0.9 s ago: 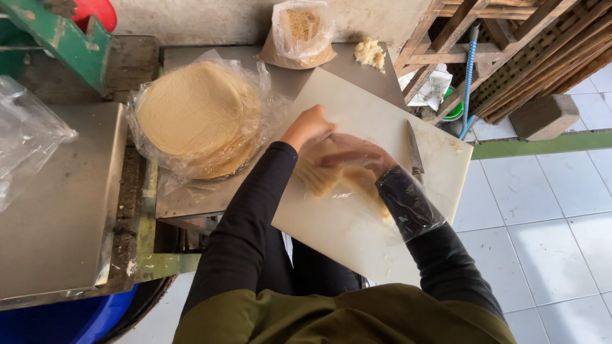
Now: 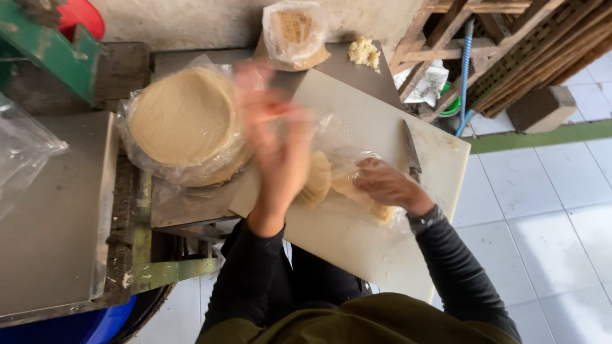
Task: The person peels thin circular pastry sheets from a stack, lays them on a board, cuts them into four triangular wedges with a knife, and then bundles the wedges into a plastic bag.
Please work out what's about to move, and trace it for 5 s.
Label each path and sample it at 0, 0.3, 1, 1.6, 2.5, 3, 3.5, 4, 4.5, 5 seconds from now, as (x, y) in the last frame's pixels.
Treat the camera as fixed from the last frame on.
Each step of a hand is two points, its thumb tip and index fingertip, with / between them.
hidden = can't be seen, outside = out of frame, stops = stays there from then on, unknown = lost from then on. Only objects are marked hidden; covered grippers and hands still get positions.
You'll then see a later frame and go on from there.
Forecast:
clear plastic bag: (349, 167) (341, 155) (346, 161) (342, 162) (345, 167) (348, 166) (350, 171) (352, 169) (349, 163) (353, 162)
stack of pastry wedges: (368, 196) (368, 196) (368, 196) (364, 202) (359, 210) (360, 216) (359, 175) (364, 172) (354, 170) (338, 146)
left hand: (303, 114)/(269, 81) (433, 177)/(429, 144) (419, 189)/(437, 167) (418, 183)/(437, 169) (441, 200)/(456, 176) (440, 210)/(452, 194) (434, 209)/(446, 197) (389, 206)/(397, 189) (421, 218)/(441, 190) (439, 208)/(456, 194)
right hand: (359, 185)/(355, 180) (373, 199)/(369, 166) (360, 188)/(366, 172) (376, 190)/(368, 171) (385, 196)/(374, 186) (379, 199)/(364, 190) (357, 169)/(362, 152) (375, 158)/(371, 150) (356, 157)/(356, 149) (354, 148)/(345, 134)

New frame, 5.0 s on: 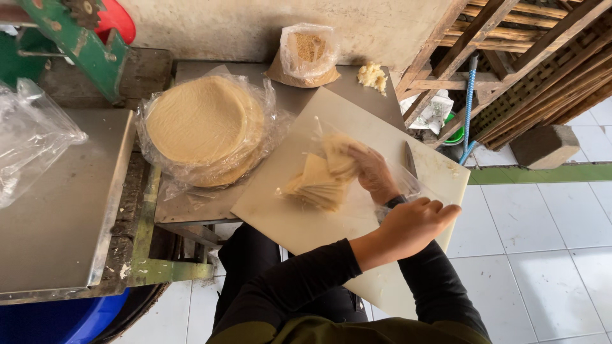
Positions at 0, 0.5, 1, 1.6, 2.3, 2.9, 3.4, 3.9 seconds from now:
clear plastic bag: (354, 174) (350, 174) (350, 172) (351, 175) (360, 174) (338, 193) (335, 183) (336, 162)
stack of pastry wedges: (318, 184) (318, 184) (318, 184) (318, 184) (318, 184) (332, 189) (314, 179) (316, 185)
stack of pastry wedges: (340, 157) (325, 156) (331, 153) (352, 148) (350, 147) (356, 161) (351, 154) (362, 166)
left hand: (435, 223)/(451, 210) (435, 230)/(452, 222) (431, 227)/(451, 218) (422, 228)/(442, 213) (365, 205)/(385, 189) (327, 214)/(283, 184) (321, 197)/(314, 180) (308, 159)/(300, 156)
right hand: (356, 161)/(348, 148) (329, 147)/(332, 140) (345, 142)/(337, 129) (342, 157)/(374, 140) (477, 184)/(472, 177) (353, 183)/(350, 179) (344, 200)/(345, 190) (362, 176)/(367, 159)

